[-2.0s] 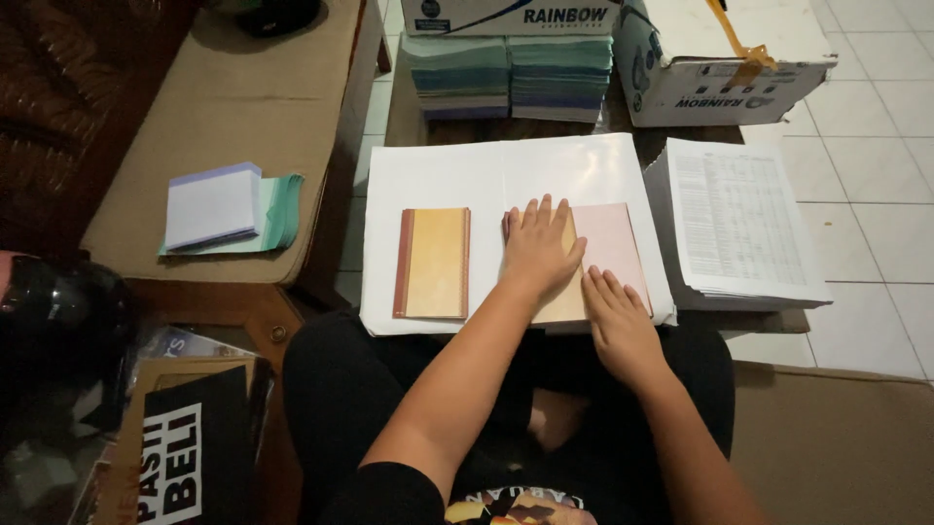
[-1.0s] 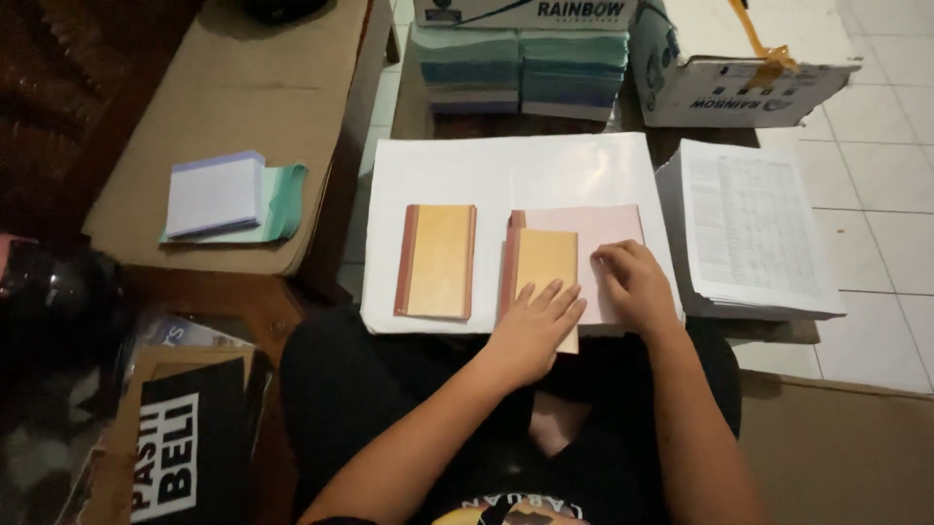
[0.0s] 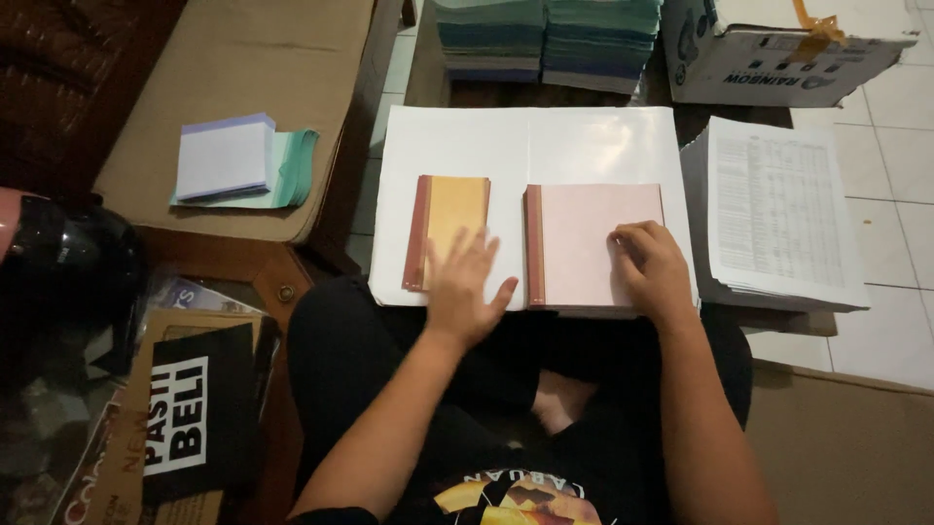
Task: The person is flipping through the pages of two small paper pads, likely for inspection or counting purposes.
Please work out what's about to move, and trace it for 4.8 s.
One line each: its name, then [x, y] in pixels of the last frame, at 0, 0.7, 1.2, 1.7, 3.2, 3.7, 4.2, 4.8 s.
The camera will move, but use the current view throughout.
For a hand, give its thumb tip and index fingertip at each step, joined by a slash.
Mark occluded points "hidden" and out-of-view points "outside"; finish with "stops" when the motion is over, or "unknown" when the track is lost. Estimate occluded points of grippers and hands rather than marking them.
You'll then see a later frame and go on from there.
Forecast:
yellow and pink paper sheet with red border: [593, 245] [584, 243] [587, 243] [584, 243] [569, 238] [553, 246] stops
left hand: [517, 283]/[502, 241] [544, 279]/[530, 248] [591, 266]/[599, 240] [587, 264]/[594, 238] [551, 243]/[538, 185] [574, 251]/[571, 213] [574, 253]/[570, 213] [583, 223]/[589, 191]
right hand: [619, 246]/[611, 234] [632, 244]/[654, 241] [633, 246]/[658, 236] [647, 249]/[658, 230] [583, 263]/[591, 223] [596, 285]/[581, 245] [594, 229]/[576, 192] [597, 293]/[585, 250]

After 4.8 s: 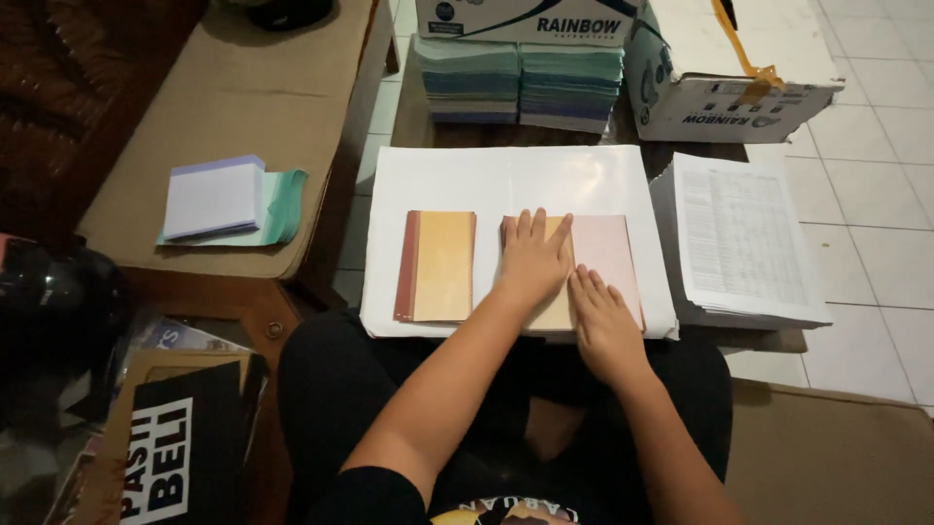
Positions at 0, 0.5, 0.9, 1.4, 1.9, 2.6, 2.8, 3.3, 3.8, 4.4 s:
yellow and pink paper sheet with red border: [539, 273] [539, 271] [537, 271] [538, 272] [538, 272] [538, 271] [537, 270] [468, 251] [437, 266] [437, 266]
yellow and pink paper sheet with red border: [604, 252] [604, 252] [604, 252] [604, 252] [604, 252] [604, 252] [604, 252] [604, 252] [604, 252] [579, 264]
left hand: [566, 250]/[570, 220] [566, 235]/[570, 214] [563, 235]/[571, 215] [563, 233]/[570, 215] [560, 235]/[570, 216] [561, 238]/[569, 213] [576, 299]/[583, 256] [488, 306]/[505, 274] [544, 326]/[544, 295] [574, 299]/[577, 265]
right hand: [583, 316]/[570, 276] [580, 283]/[569, 244] [583, 315]/[572, 273] [572, 268]/[567, 230] [586, 316]/[564, 273] [587, 321]/[567, 282] [601, 287]/[586, 253] [583, 294]/[576, 259] [576, 292]/[573, 269] [610, 289]/[623, 266]

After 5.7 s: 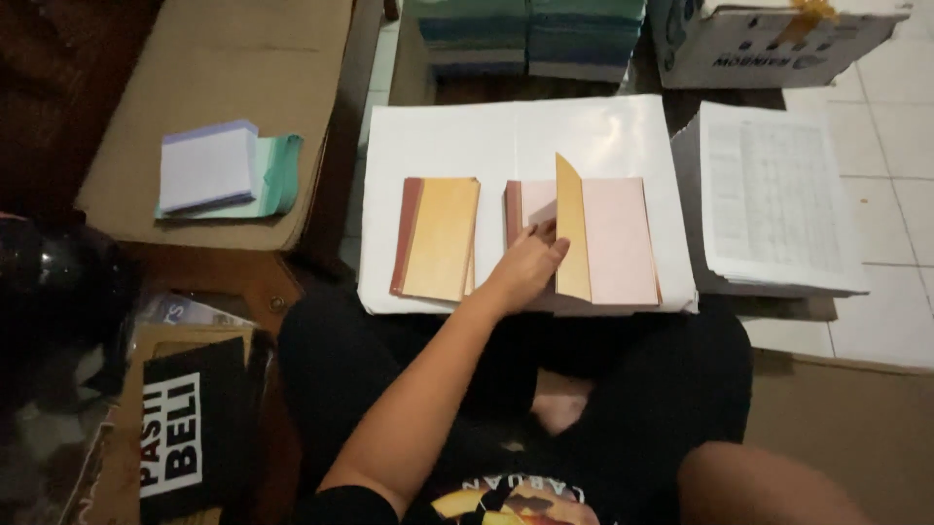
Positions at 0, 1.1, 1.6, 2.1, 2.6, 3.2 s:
yellow and pink paper sheet with red border: [569, 238] [550, 250] [536, 256] [546, 261] [543, 261] [533, 265]
left hand: [570, 244]/[579, 245] [559, 253]/[539, 195] [564, 255]/[560, 218] [584, 214]/[582, 186] [578, 204]/[582, 180] [573, 204]/[562, 172]
right hand: [589, 303]/[582, 281] [566, 275]/[578, 238] [580, 254]/[573, 215] [592, 285]/[585, 242] [582, 252]/[581, 213] [588, 262]/[576, 221]

